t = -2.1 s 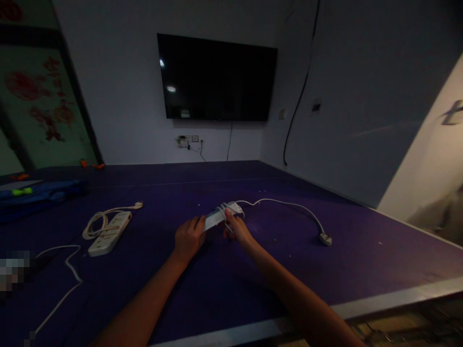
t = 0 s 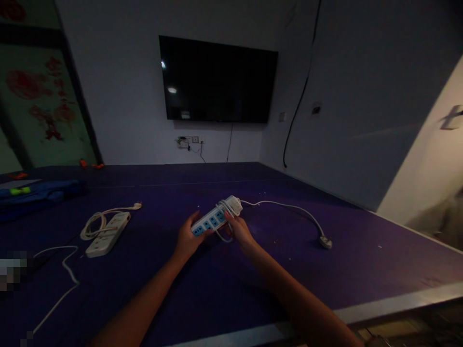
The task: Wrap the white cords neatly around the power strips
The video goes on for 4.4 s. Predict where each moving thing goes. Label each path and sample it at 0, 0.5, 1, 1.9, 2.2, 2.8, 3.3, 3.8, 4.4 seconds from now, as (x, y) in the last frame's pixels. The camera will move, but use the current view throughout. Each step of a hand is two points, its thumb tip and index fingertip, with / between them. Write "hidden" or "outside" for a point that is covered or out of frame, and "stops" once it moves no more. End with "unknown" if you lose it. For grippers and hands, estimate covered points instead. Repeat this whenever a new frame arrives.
left hand: (211, 230)/(202, 214) (209, 227)/(202, 223) (207, 225)/(198, 218) (210, 232)/(205, 219) (206, 223)/(201, 216) (208, 223)/(202, 218) (206, 227)/(201, 213) (203, 229)/(204, 220) (205, 220)/(201, 216)

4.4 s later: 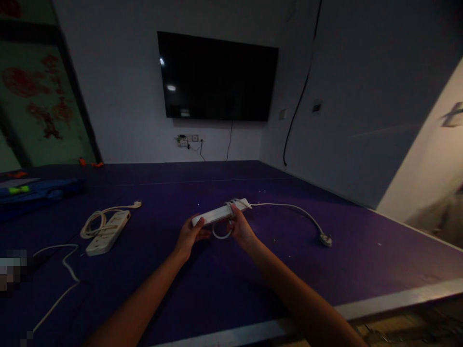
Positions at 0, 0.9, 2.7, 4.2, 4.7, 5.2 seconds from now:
white power strip with blue sockets and cord: (221, 213) (213, 213) (219, 211) (218, 215) (219, 209) (211, 207)
left hand: (205, 219)/(201, 215) (208, 227)/(198, 212) (208, 225)/(201, 218) (202, 229)/(202, 214) (206, 220)/(206, 220) (196, 217)/(195, 215)

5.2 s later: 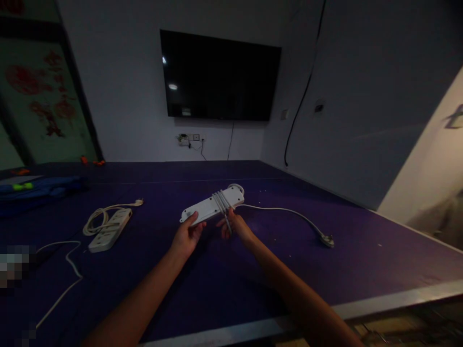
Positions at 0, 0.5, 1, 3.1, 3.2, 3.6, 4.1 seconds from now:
white power strip with blue sockets and cord: (212, 205) (202, 202) (203, 202) (228, 207) (226, 209) (221, 212) (213, 204)
left hand: (197, 215)/(196, 214) (188, 212)/(187, 212) (195, 212)/(191, 210) (216, 227)/(213, 219) (210, 219)/(212, 220) (211, 226)/(212, 222) (199, 217)/(200, 213)
right hand: (230, 207)/(220, 229) (221, 212)/(216, 232) (218, 217)/(213, 229) (236, 202)/(230, 219) (233, 205)/(228, 221) (229, 209)/(225, 225) (229, 211)/(220, 231)

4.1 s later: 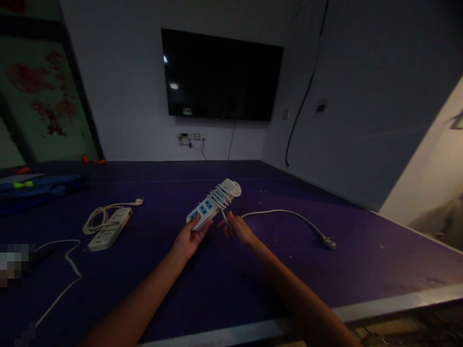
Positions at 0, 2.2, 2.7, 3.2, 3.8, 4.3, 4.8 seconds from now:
white power strip with blue sockets and cord: (213, 203) (225, 215) (229, 210) (221, 209) (210, 203) (212, 205) (215, 210)
left hand: (199, 216)/(200, 213) (217, 241)/(213, 218) (210, 220)/(213, 222) (209, 222)/(210, 219) (205, 218)/(199, 212) (206, 219)/(200, 212) (203, 227)/(204, 212)
right hand: (229, 211)/(220, 231) (232, 206)/(228, 224) (237, 204)/(232, 222) unknown

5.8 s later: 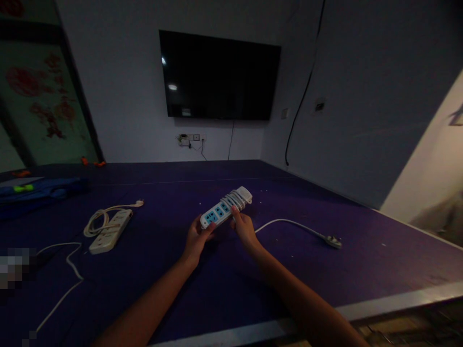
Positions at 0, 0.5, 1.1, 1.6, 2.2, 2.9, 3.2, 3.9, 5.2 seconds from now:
white power strip with blue sockets and cord: (225, 208) (221, 211) (215, 210) (221, 212) (228, 216) (226, 214) (219, 210) (220, 212) (225, 212)
left hand: (213, 222)/(206, 215) (212, 222)/(210, 218) (212, 223)/(205, 217) (216, 228)/(212, 216) (210, 234)/(219, 219) (214, 224)/(216, 225) (208, 220)/(209, 219) (214, 226)/(210, 217) (213, 222)/(213, 220)
right hand: (233, 206)/(233, 225) (229, 209)/(227, 228) (231, 209)/(224, 232) (231, 209)/(223, 230) (232, 208)/(223, 227) (226, 212)/(223, 225) (230, 210)/(225, 231) (230, 209)/(223, 229) (226, 210)/(224, 224)

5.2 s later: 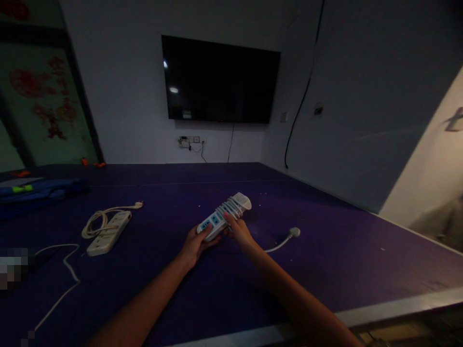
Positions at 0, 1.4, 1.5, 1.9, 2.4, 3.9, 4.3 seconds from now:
left hand: (212, 224)/(212, 223) (214, 232)/(211, 219) (213, 234)/(214, 220) (212, 238)/(216, 223) (209, 221)/(217, 225) (210, 233)/(214, 219) (208, 235)/(214, 219)

